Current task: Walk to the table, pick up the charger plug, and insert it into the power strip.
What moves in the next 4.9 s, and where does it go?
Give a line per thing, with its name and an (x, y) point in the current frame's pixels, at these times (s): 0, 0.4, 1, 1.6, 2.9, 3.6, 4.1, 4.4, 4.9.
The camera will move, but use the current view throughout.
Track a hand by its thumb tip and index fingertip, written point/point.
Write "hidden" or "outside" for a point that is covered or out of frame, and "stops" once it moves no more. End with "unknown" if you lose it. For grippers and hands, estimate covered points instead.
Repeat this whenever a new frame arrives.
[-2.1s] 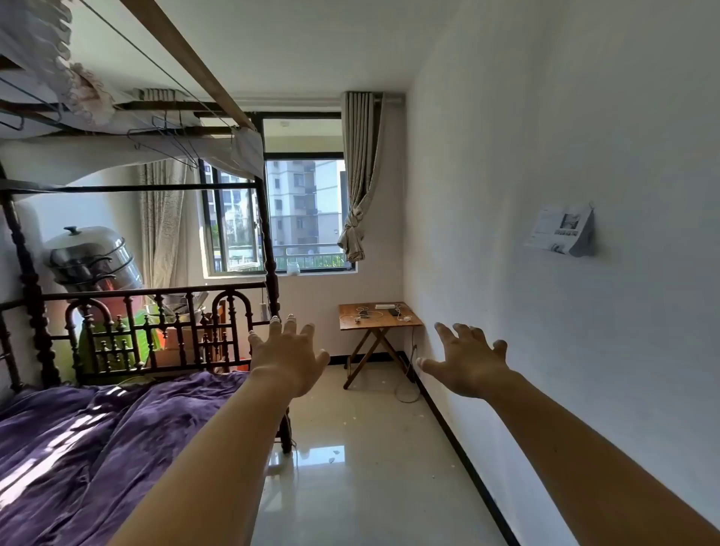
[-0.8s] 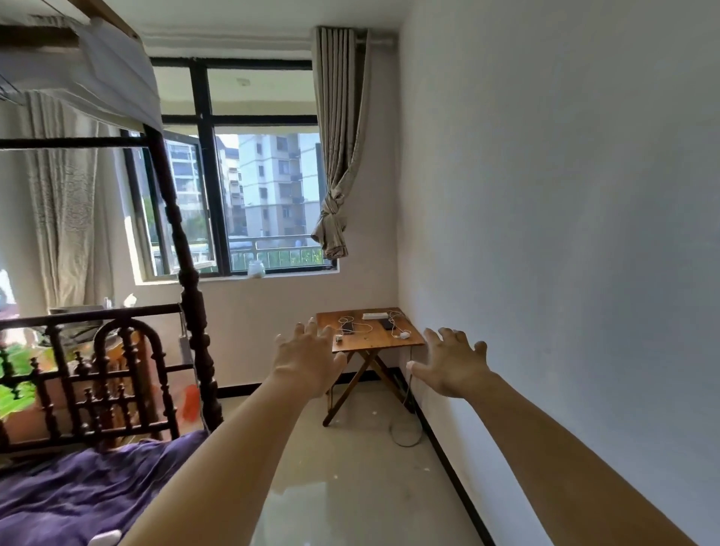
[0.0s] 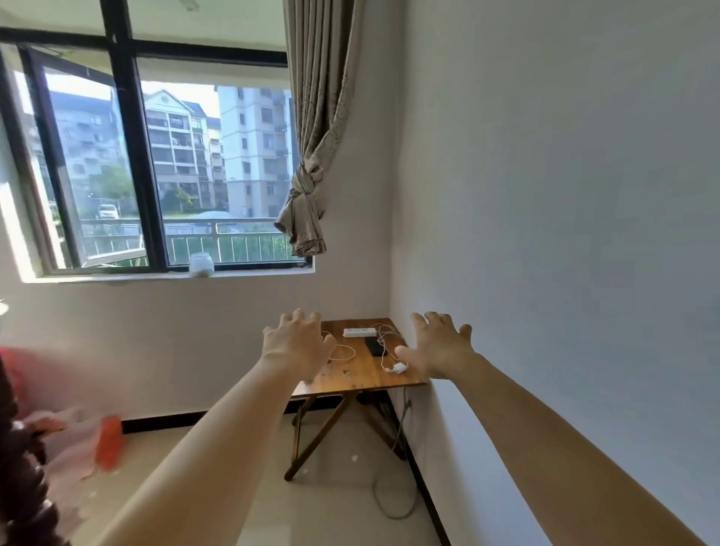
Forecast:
white charger plug: (399, 367) (399, 367) (399, 367) (399, 367) (397, 369) (388, 337) (391, 338) (396, 330) (377, 314)
thin white charging cable: hidden (381, 343) (381, 343) (381, 343) (381, 343) (372, 333) (370, 333) (370, 330) (365, 324)
left hand: (331, 332)/(317, 315) (341, 287)/(332, 277) (359, 258)/(354, 252) (361, 275)/(358, 272) (371, 364)/(380, 357) (369, 317)/(367, 317) (369, 317)/(371, 317) (371, 317)/(368, 320) (361, 311)/(362, 311)
right hand: (398, 344)/(412, 312) (381, 299)/(392, 279) (383, 267)/(391, 257) (379, 281)/(385, 274) (400, 367)/(395, 365) (382, 339)/(388, 336) (388, 340)/(390, 336) (389, 330)/(395, 331) (377, 310)/(376, 314)

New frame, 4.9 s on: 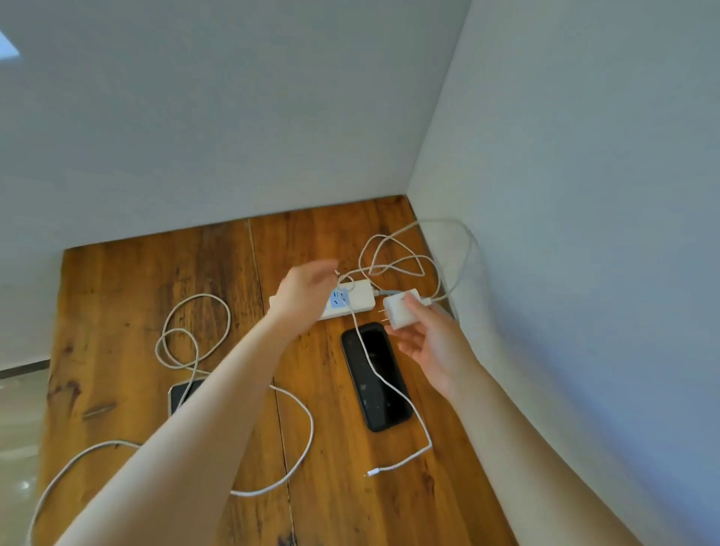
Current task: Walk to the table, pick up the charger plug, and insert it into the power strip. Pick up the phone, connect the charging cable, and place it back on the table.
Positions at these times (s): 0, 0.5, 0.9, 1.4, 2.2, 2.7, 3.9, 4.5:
white charger plug: (402, 308) (414, 268) (369, 286) (350, 283) (346, 290) (345, 294) stops
thin white charging cable: (349, 280) (420, 322) (415, 375) (416, 376) (414, 374) (414, 375) (420, 382) (421, 378)
left hand: (334, 272)/(338, 255) (401, 341)/(413, 307) (333, 329)/(335, 305) (316, 323)/(318, 295) (315, 327)/(318, 296) (316, 326)/(318, 297) (369, 462)/(352, 417) (407, 409)/(347, 381)
right hand: (404, 296)/(398, 297) (416, 257)/(419, 259) (368, 283)/(375, 272) (353, 288)/(349, 266) (339, 295)/(340, 278) (334, 296)/(340, 288) outside/(446, 525) (454, 486)/(459, 490)

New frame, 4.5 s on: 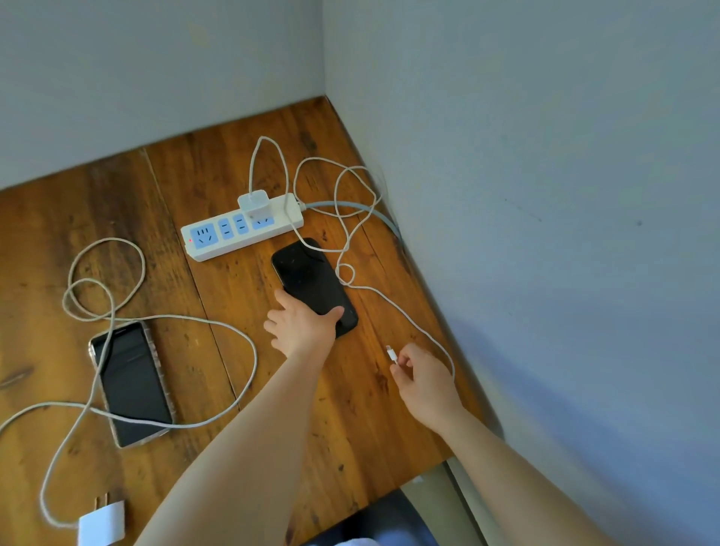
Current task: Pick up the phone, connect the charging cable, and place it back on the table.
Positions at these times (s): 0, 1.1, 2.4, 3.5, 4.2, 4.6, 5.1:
thin white charging cable: (347, 274) (299, 277) (306, 265) (313, 264) stops
phone in black case: (314, 286) (228, 300) (206, 310) (229, 304) (229, 295) stops
left hand: (340, 307)/(278, 293) (237, 309)/(233, 310) (213, 321)/(211, 315) (214, 329)/(217, 315) (213, 327)/(222, 306) stops
right hand: (390, 364)/(394, 366) (299, 315)/(288, 339) (257, 346)/(256, 398) (267, 360)/(262, 395) (279, 360)/(284, 395) stops

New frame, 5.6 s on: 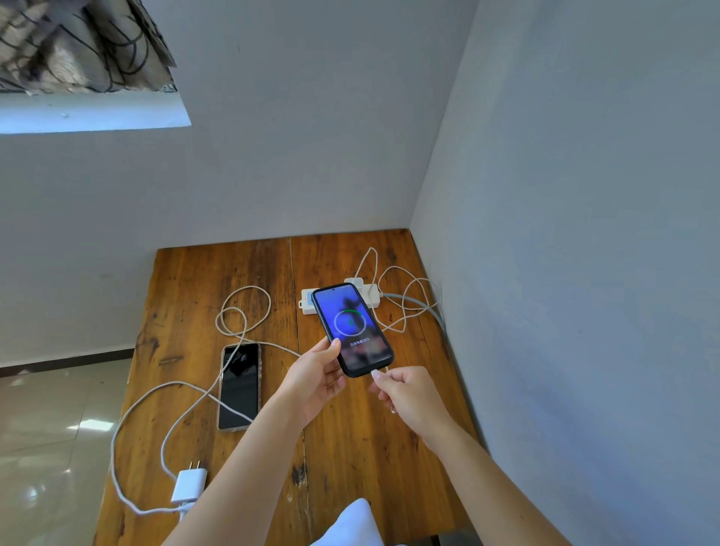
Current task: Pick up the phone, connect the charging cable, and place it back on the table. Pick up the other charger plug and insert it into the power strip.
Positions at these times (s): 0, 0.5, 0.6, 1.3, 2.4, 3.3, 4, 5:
thin white charging cable: (401, 322) (383, 339) (389, 351) (413, 357) (405, 350) stops
phone in black case: (352, 329) (346, 332) (342, 339) (376, 366) stops
larger white charger plug: (189, 485) (189, 485) (189, 485) (189, 485) (189, 485) (241, 394) (319, 293) (316, 288)
thick white charging cable: (280, 347) (280, 347) (280, 347) (280, 347) (280, 347) (278, 352) (304, 357) (306, 358)
left hand: (341, 343)/(342, 336) (335, 349)/(334, 340) (332, 354)/(329, 342) (370, 377)/(360, 373) (246, 402)/(251, 391) (181, 429)/(171, 404) (279, 320)/(279, 323) (291, 330)/(304, 297)
right hand: (376, 369)/(369, 392) (367, 398)/(378, 415) (388, 415)/(395, 419) (441, 424)/(440, 424) (312, 418)/(312, 420) (222, 397)/(246, 390) (312, 302)/(326, 286) (306, 281)/(324, 276)

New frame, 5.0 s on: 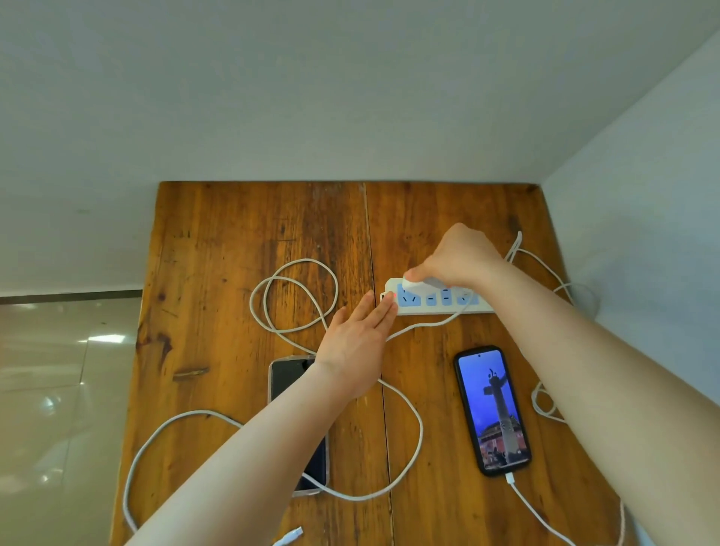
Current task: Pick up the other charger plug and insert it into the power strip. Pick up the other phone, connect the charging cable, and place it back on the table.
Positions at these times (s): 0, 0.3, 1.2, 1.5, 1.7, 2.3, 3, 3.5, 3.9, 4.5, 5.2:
larger white charger plug: (421, 285) (421, 280) (411, 287) (401, 286) (399, 286) (417, 287) stops
thick white charging cable: (397, 391) (398, 392) (400, 394) (402, 395) (401, 394) (359, 384) (396, 402) (412, 423) (422, 441) outside outside
phone in clear case: (296, 411) (296, 411) (296, 411) (296, 411) (296, 411) (296, 411) (296, 411) (298, 416) (306, 423) (256, 443) (269, 459)
left hand: (374, 344)/(396, 294) (373, 344)/(396, 294) (377, 344)/(397, 294) (376, 345)/(396, 293) (376, 345)/(397, 293) (288, 389)/(268, 340) (236, 490)/(257, 448) (323, 472)/(261, 439) (314, 472)/(286, 455) outside/(255, 498) outside/(260, 517)
right hand: (404, 271)/(437, 268) (399, 265)/(433, 258) (408, 282)/(419, 274) (396, 271)/(415, 264) (393, 273)/(411, 269) (361, 329)/(359, 310) (310, 543)/outside outside outside outside outside

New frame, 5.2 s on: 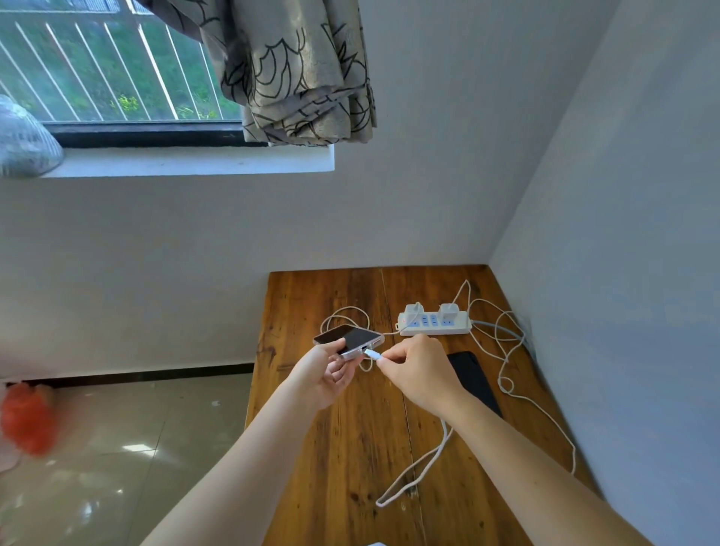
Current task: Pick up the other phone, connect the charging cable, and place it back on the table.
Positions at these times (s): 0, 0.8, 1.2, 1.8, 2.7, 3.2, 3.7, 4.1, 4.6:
phone in clear case: (349, 340) (354, 335) (356, 334) stops
left hand: (351, 344)/(348, 352) (363, 342)/(354, 346) (361, 344)/(353, 347) (351, 351)/(358, 347) stops
right hand: (374, 356)/(370, 364) (382, 353)/(384, 370) (378, 362)/(375, 372) (375, 377)/(372, 387) stops

